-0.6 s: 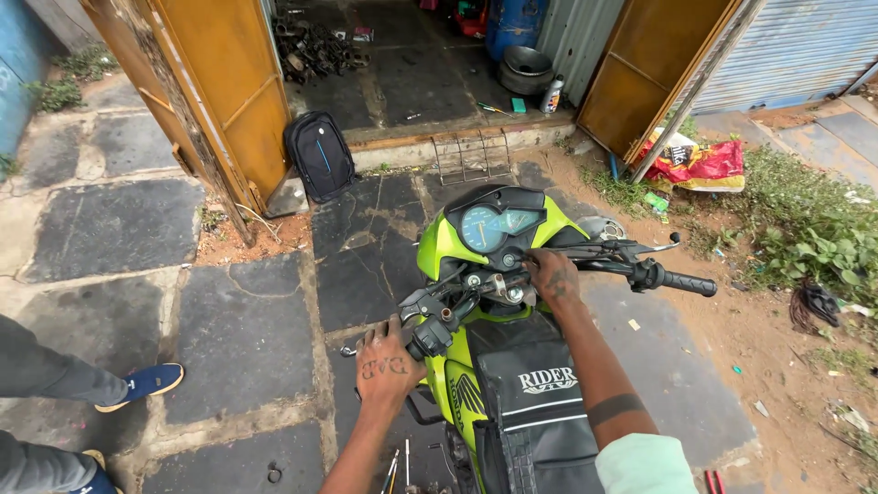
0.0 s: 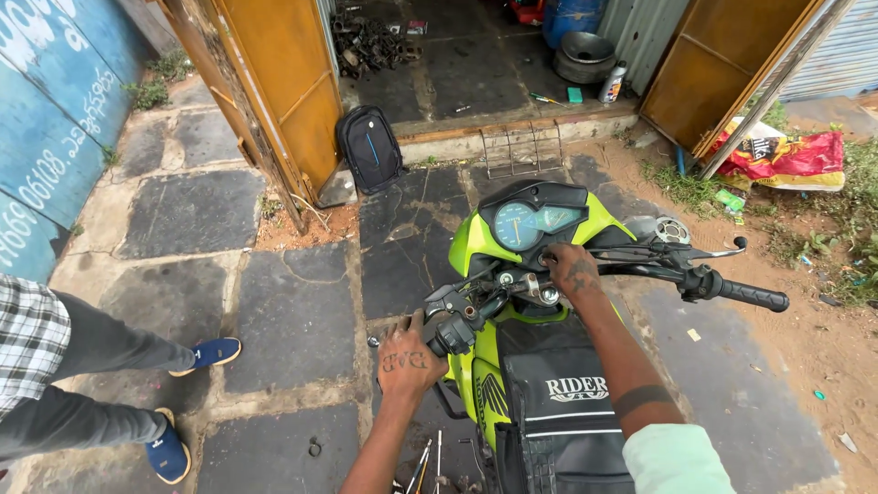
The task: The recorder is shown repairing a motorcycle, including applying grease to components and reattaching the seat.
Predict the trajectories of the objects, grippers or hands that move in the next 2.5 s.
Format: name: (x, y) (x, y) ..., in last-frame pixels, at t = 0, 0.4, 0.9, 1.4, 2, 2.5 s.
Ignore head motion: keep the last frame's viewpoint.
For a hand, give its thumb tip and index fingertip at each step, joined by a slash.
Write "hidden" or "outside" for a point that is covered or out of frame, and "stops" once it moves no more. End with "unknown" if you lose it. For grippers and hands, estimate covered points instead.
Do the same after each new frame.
motorcycle ignition key with keychain: (549, 259) (561, 276) (540, 282) hidden hidden hidden
left hand: (437, 352)/(417, 310) (441, 355)/(415, 313) (440, 344)/(410, 310) outside outside outside
right hand: (543, 261)/(544, 254) (562, 294)/(577, 264) outside outside outside outside

